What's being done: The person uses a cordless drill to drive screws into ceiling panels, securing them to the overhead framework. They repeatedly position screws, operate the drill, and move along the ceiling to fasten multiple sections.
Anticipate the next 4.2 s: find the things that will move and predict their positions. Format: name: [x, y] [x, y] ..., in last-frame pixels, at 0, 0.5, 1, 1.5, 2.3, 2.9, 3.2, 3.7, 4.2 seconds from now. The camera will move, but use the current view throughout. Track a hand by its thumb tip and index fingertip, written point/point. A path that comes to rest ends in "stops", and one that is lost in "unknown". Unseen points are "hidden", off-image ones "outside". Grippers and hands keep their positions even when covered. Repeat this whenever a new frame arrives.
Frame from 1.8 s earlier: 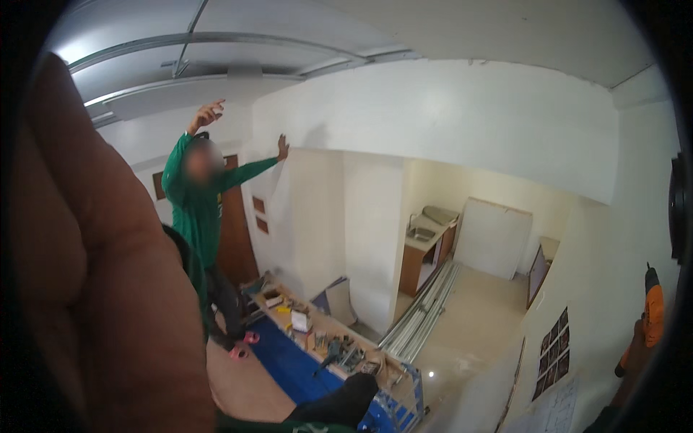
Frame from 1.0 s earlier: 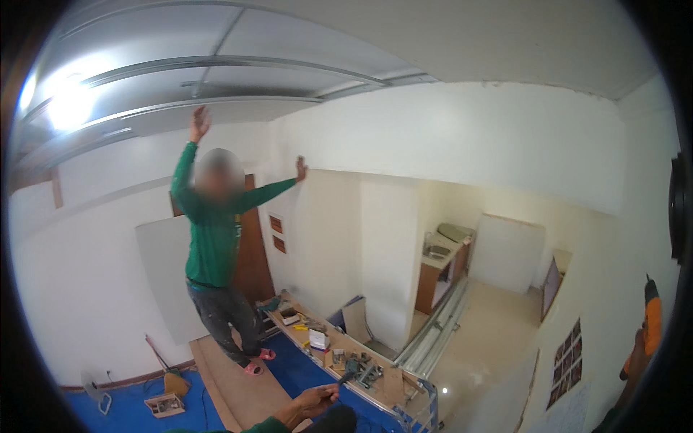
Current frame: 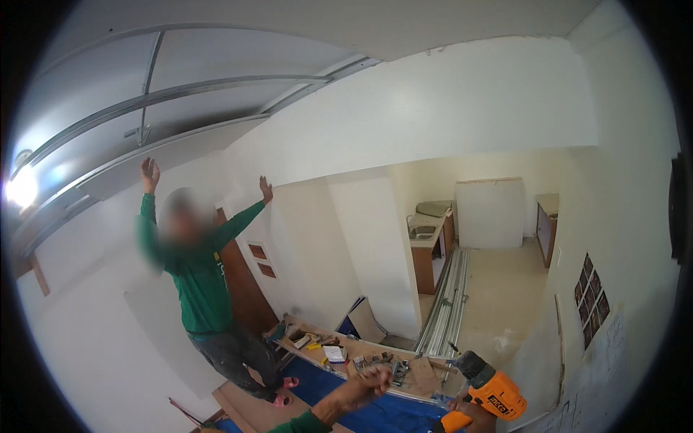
orange cordless drill: [493, 392] [444, 388] [382, 297] [366, 223] [349, 171] [338, 94] [337, 91] [339, 87] [329, 101]
small black screw: hidden hidden [298, 211] [319, 147] [323, 103] [309, 36] [305, 33] stops
left hand: [383, 378]/[387, 376] [326, 414]/[332, 415] [296, 204]/[301, 217] [312, 136]/[322, 142] [318, 95]/[327, 103] [307, 35]/[313, 41] [306, 31]/[311, 36] [304, 28]/[311, 33] [303, 23]/[312, 27]
right hand: [460, 408]/[462, 401] [409, 392]/[420, 384] [347, 291]/[351, 284] [333, 224]/[338, 211] [323, 174]/[327, 165] [308, 99]/[312, 95] [308, 94]/[311, 91] [309, 92]/[312, 90] [297, 106]/[302, 102]

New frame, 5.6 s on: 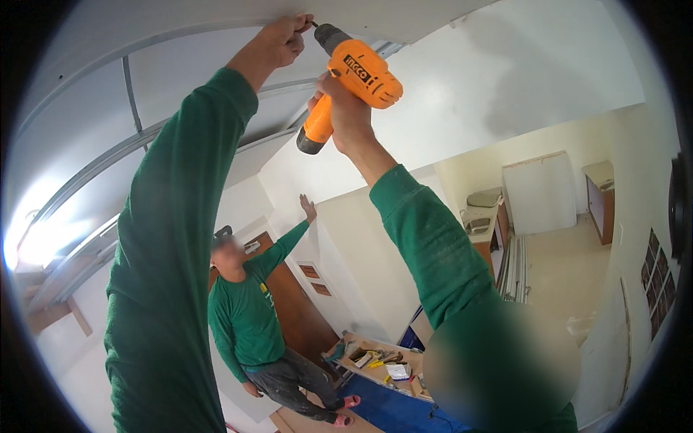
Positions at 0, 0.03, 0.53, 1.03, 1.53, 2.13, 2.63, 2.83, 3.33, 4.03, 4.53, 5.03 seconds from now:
orange cordless drill: [361, 73] [362, 72] [357, 67] [357, 67] [358, 62] [366, 60] [370, 57] [359, 72] [366, 53] [364, 62] [363, 61] [375, 61]
left hand: [304, 13]/[314, 17] [304, 13]/[313, 17] [303, 8]/[314, 13] [273, 23]/[272, 42] [252, 1]/[241, 18] outside/[255, 15] outside/[255, 9] outside/[253, 9] [307, 3]/[321, 11] [307, 6]/[318, 11] [329, 9]/[343, 30] [360, 23]/[362, 44]
right hand: [320, 83]/[328, 80] [319, 82]/[328, 79] [315, 80]/[322, 76] [317, 77]/[324, 68] [316, 76]/[325, 70] [325, 75]/[331, 70] [322, 73]/[331, 66] [320, 85]/[329, 79] [325, 72]/[331, 64] [322, 76]/[330, 70] [328, 74]/[332, 67] [325, 73]/[334, 57]

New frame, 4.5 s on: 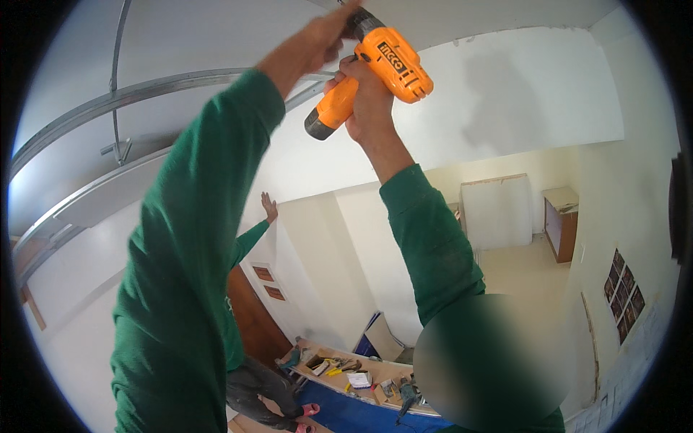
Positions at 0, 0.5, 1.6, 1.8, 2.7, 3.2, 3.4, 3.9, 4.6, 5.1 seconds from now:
left hand: [367, 3]/[369, 28] [400, 25]/[386, 46] [400, 21]/[390, 43] [395, 19]/[387, 42] [394, 16]/[384, 39] [396, 15]/[385, 39] [398, 16]/[386, 40] [396, 12]/[389, 38] outside outside

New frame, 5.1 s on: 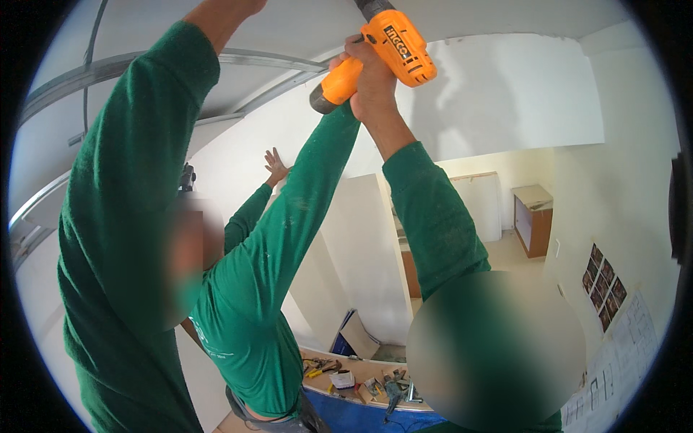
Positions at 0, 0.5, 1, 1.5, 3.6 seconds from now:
orange cordless drill: [397, 47] [404, 42] [370, 43] [369, 49] [530, 398]
left hand: outside outside outside outside [354, 53]/[355, 54]
right hand: [349, 47]/[357, 42] [355, 46]/[362, 39] [336, 52]/[340, 47] [333, 54]/[336, 51] [510, 412]/[510, 406]

